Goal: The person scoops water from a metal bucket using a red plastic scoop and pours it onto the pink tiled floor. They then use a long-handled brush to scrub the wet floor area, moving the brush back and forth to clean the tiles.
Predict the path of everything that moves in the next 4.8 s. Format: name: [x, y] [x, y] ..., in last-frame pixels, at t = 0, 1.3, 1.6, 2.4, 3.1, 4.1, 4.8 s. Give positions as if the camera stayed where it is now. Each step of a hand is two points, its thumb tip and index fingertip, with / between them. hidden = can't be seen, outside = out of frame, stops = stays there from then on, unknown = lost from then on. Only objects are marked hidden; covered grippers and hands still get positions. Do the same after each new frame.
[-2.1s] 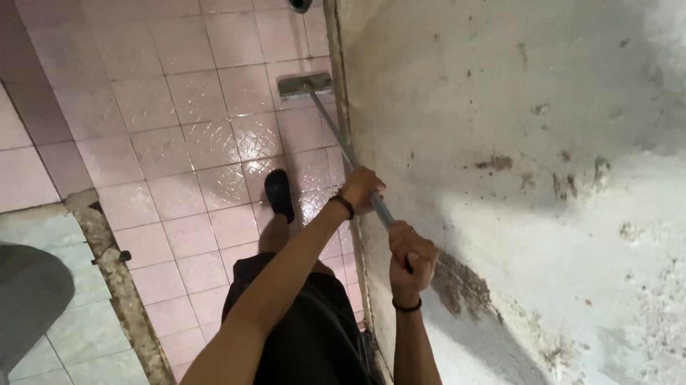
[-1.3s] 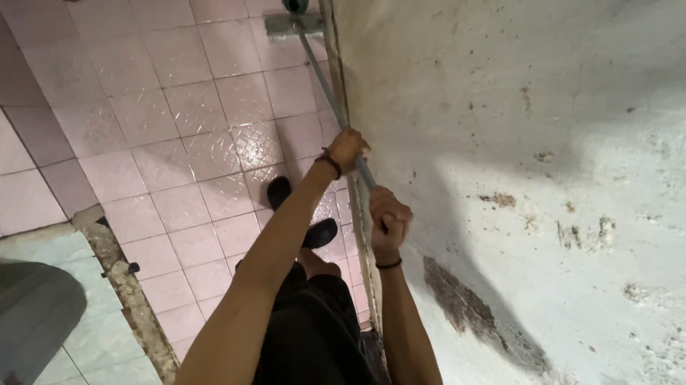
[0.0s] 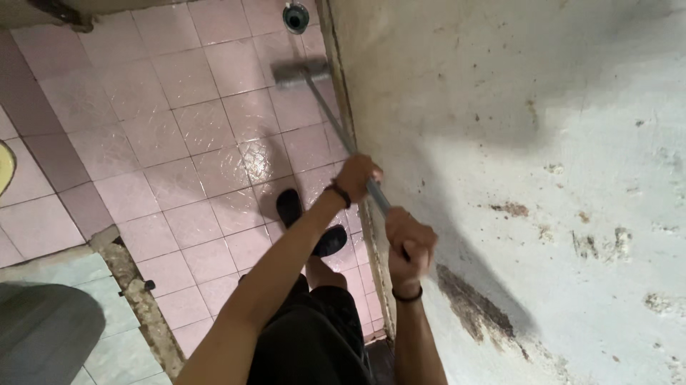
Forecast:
long-handled grey scrub brush: [337, 126] [339, 138] [346, 171] [360, 242] [357, 206] [360, 193] [360, 181]
left hand: [373, 180]/[377, 180] [377, 190]/[373, 190] [383, 228]/[379, 229] [383, 269]/[386, 268] [376, 228]/[375, 226] [380, 225]/[376, 225] [375, 213]/[380, 212]
right hand: [404, 241]/[401, 248] [406, 267]/[398, 272] [433, 306]/[424, 312] [434, 382]/[420, 377] [402, 316]/[414, 326] [416, 303]/[412, 319] [410, 280]/[416, 299]

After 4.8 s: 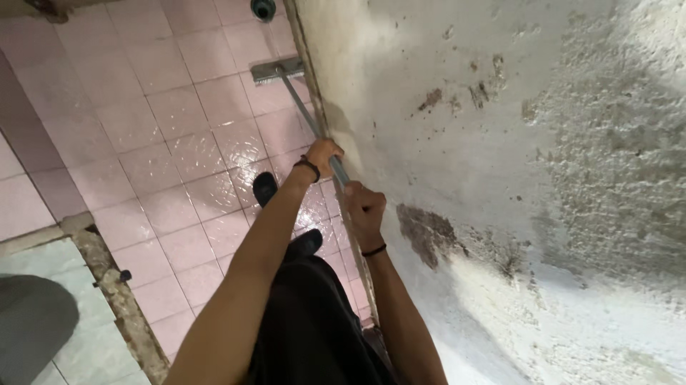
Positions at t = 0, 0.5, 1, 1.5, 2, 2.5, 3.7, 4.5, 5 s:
long-handled grey scrub brush: [307, 115] [303, 113] [296, 104] [297, 114] [315, 158] [324, 188] [330, 223] [332, 257] [332, 275]
left hand: [333, 165]/[338, 163] [333, 171]/[334, 168] [328, 167]/[322, 164] [328, 171]/[325, 168] [346, 205]/[344, 203] [353, 232]/[355, 231] [372, 257]/[368, 255] [374, 285]/[369, 287] [373, 302]/[367, 303]
right hand: [348, 187]/[359, 212] [342, 192]/[348, 216] [332, 189]/[341, 211] [333, 192]/[345, 216] [360, 240]/[371, 264] [371, 279]/[380, 298] [397, 304]/[402, 324] [400, 362]/[397, 374] outside

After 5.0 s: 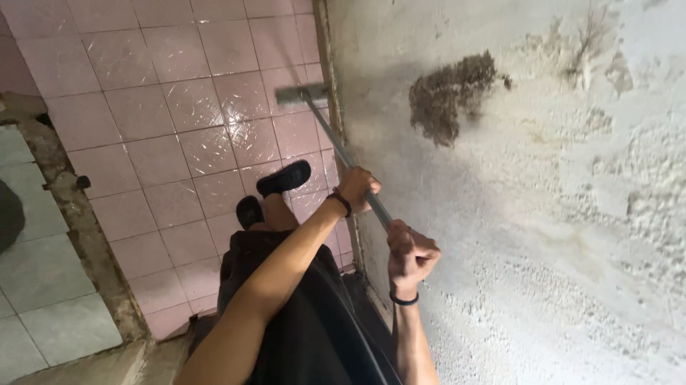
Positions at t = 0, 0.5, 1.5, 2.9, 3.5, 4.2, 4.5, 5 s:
long-handled grey scrub brush: [333, 139] [328, 159] [330, 182] [328, 189] [333, 199] [335, 206] [332, 207] [324, 197]
left hand: [371, 199]/[365, 197] [367, 217]/[359, 213] [362, 226]/[357, 222] [357, 240]/[353, 237] [364, 250]/[357, 247] [365, 259]/[359, 258] [360, 251]/[355, 250] [357, 248]/[352, 247]
right hand: [410, 242]/[402, 259] [398, 265]/[390, 279] [391, 292]/[382, 305] [379, 299]/[374, 318] [388, 313]/[378, 330] [394, 322]/[382, 339] [385, 323]/[377, 338] [378, 316]/[372, 329]

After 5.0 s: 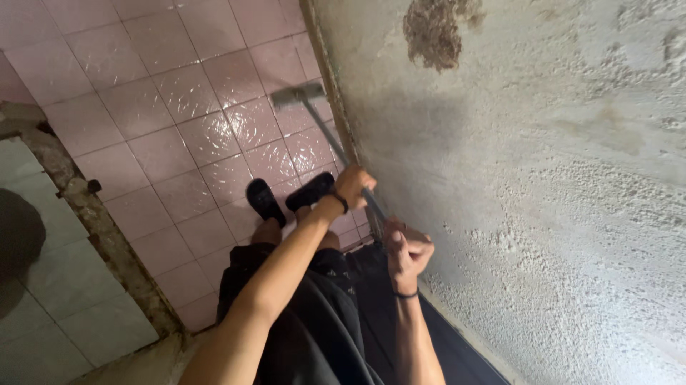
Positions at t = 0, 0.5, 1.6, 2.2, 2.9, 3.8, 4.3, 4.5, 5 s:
long-handled grey scrub brush: [327, 136] [328, 114] [326, 76] [327, 71] [316, 57] [293, 80] [279, 76] [276, 88] [291, 36]
left hand: [368, 193]/[363, 193] [372, 174]/[364, 173] [374, 143]/[369, 143] [370, 135]/[368, 137] [361, 128]/[359, 127] [349, 145]/[344, 144] [331, 133]/[324, 132] [330, 146]/[322, 146] [346, 110]/[338, 108]
right hand: [400, 234]/[395, 254] [408, 205]/[402, 231] [419, 148]/[416, 179] [418, 150]/[413, 175] [399, 132]/[407, 159] [380, 152]/[386, 183] [350, 155]/[350, 182] [339, 172]/[342, 196] [365, 111]/[372, 144]

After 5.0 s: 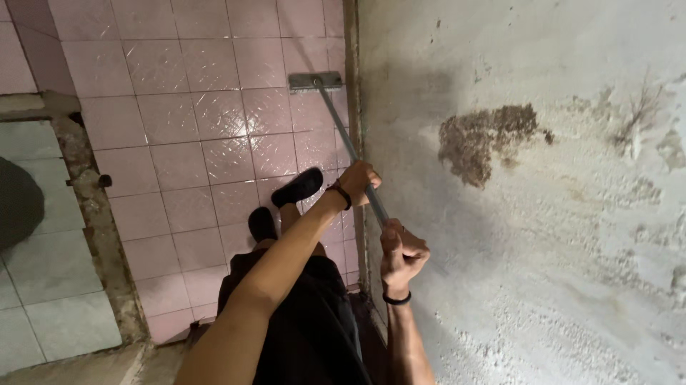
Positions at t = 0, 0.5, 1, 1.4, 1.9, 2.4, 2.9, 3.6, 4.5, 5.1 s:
long-handled grey scrub brush: [341, 128] [354, 102] [361, 80] [361, 53] [355, 46] [329, 48] [315, 30] [296, 17] outside outside
left hand: [370, 191]/[364, 189] [381, 172]/[378, 172] [389, 148]/[385, 147] [385, 130]/[383, 128] [381, 127]/[379, 124] [356, 128]/[357, 127] [345, 106]/[341, 103] [322, 105]/[315, 95] [288, 82]/[275, 78] [318, 72]/[307, 68]
right hand: [395, 232]/[393, 258] [419, 197]/[423, 229] [430, 163]/[434, 198] [422, 137]/[430, 170] [410, 131]/[417, 165] [376, 141]/[386, 171] [360, 120]/[363, 152] [331, 76]/[326, 115] [259, 40]/[261, 78] [304, 29]/[304, 71]

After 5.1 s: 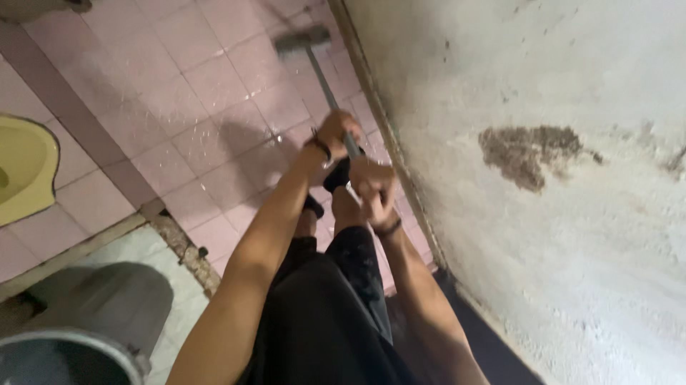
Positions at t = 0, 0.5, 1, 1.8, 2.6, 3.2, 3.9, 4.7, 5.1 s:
long-handled grey scrub brush: [327, 91] [345, 69] [351, 18] outside outside outside outside outside outside
left hand: [354, 134]/[344, 137] [375, 118]/[368, 123] [385, 89]/[384, 87] [404, 33]/[394, 37] [398, 50]/[390, 55] [384, 24]/[379, 29] [384, 23]/[374, 29] [382, 22]/[371, 29] [387, 50]/[379, 55]
right hand: [363, 182]/[365, 194] [405, 156]/[399, 169] [425, 92]/[422, 110] [476, 2]/[459, 44] [452, 44]/[450, 73] [430, 14]/[429, 46] [426, 3]/[425, 42] [422, 9]/[423, 42] [434, 40]/[435, 74]

